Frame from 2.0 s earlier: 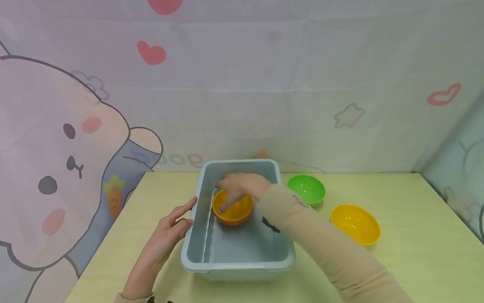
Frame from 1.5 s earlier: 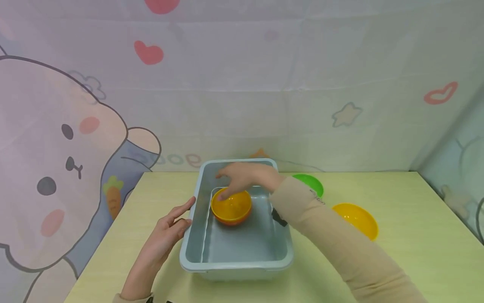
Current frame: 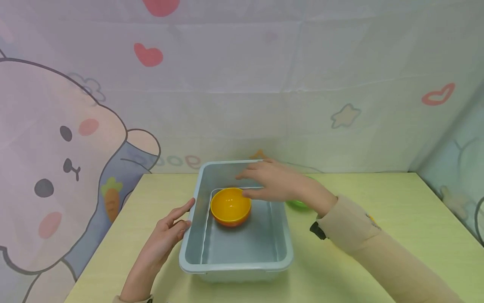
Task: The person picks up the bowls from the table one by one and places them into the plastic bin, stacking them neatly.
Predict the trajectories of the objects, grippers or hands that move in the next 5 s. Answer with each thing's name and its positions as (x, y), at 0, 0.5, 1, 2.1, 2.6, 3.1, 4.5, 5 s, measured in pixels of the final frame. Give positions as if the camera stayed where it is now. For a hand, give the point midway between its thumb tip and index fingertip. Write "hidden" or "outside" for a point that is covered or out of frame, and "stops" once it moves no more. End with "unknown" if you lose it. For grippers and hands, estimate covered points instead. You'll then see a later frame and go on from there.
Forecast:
right hand: (239, 185) (254, 188) (265, 187) (292, 198) (301, 205) (311, 212) (323, 217) (321, 217)

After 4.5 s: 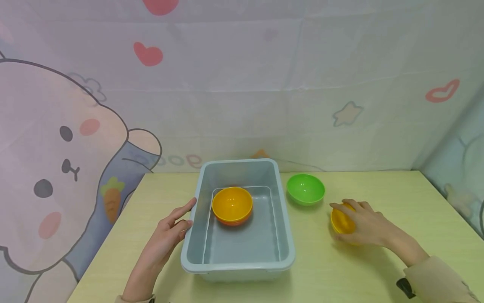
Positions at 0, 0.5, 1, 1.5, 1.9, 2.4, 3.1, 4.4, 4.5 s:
yellow plastic bowl: (354, 223) (353, 224) (346, 218) (337, 212) (332, 208) (325, 202) (311, 192) (270, 174) (267, 173)
right hand: (325, 216) (323, 216) (318, 211) (310, 207) (306, 204) (300, 199) (288, 191) (249, 176) (246, 174)

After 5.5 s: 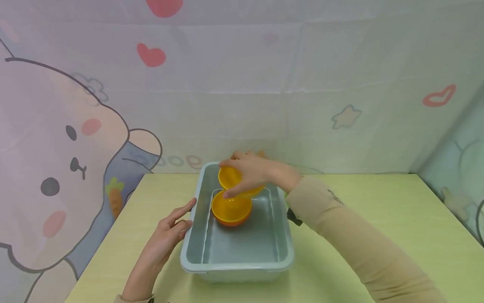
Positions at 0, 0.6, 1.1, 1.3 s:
yellow plastic bowl: (241, 178) (232, 185) (231, 189) (230, 193)
right hand: (220, 179) (212, 184) (212, 185) (211, 188)

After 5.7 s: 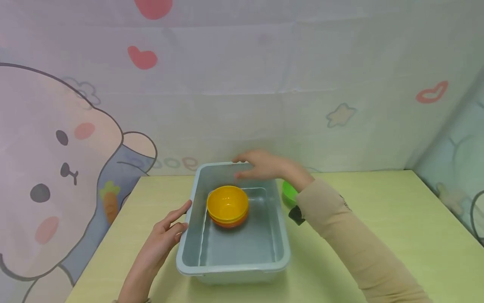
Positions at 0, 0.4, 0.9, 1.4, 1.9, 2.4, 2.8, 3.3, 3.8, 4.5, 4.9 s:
right hand: (233, 168) (244, 163) (260, 165) (276, 164) (281, 170) (281, 178) (281, 181) stops

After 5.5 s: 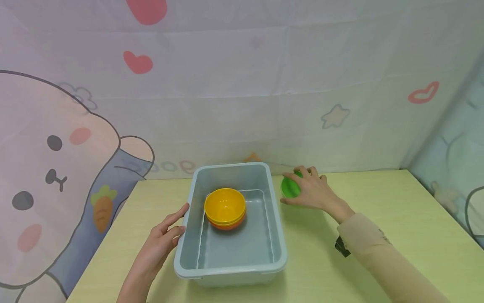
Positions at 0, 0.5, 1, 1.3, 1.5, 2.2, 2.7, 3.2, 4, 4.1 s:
green plastic bowl: (299, 187) (299, 181) (295, 176) (290, 172) (287, 171) (267, 169) (246, 172) (234, 175) (226, 184) (225, 186)
right hand: (278, 185) (278, 180) (274, 175) (269, 172) (266, 171) (247, 172) (228, 172) (215, 173) (208, 179) (207, 180)

